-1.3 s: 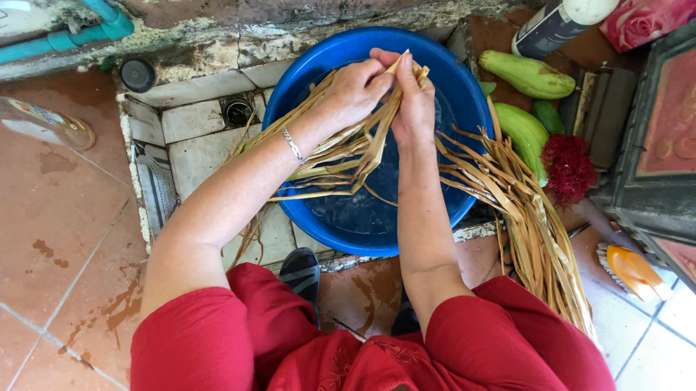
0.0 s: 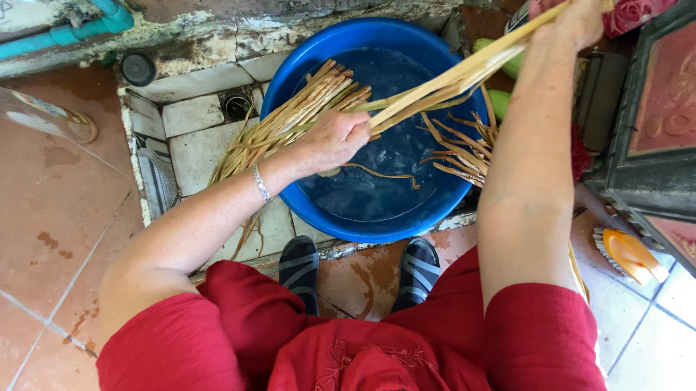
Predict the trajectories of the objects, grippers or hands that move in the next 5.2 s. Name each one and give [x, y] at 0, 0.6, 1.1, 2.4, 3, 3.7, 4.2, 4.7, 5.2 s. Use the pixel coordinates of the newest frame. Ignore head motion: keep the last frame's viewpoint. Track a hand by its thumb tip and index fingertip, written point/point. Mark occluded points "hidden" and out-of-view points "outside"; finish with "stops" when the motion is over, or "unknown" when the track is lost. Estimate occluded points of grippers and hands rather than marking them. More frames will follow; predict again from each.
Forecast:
bunch of dried tan plant strips: [457, 78] [450, 98] [403, 168] [402, 82] [404, 82] [426, 102] [431, 115] [424, 133] [381, 205]
left hand: [365, 125]/[362, 138] [286, 185]/[284, 182] [296, 133]/[291, 124] [397, 44]/[392, 58] [396, 80]/[396, 103] [380, 135]/[381, 158] [356, 167]/[357, 188] [310, 202]/[306, 193] [305, 126]/[305, 123]

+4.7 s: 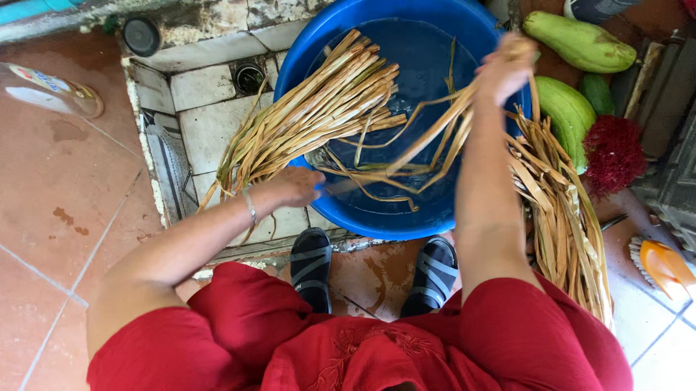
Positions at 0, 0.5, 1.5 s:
bunch of dried tan plant strips: [455, 117] [400, 190] [409, 75]
left hand: [325, 189]/[321, 178] [322, 102]/[322, 98] [401, 33]/[400, 55]
right hand: [515, 28]/[512, 33] [393, 142]/[400, 134] [416, 6]/[406, 8]

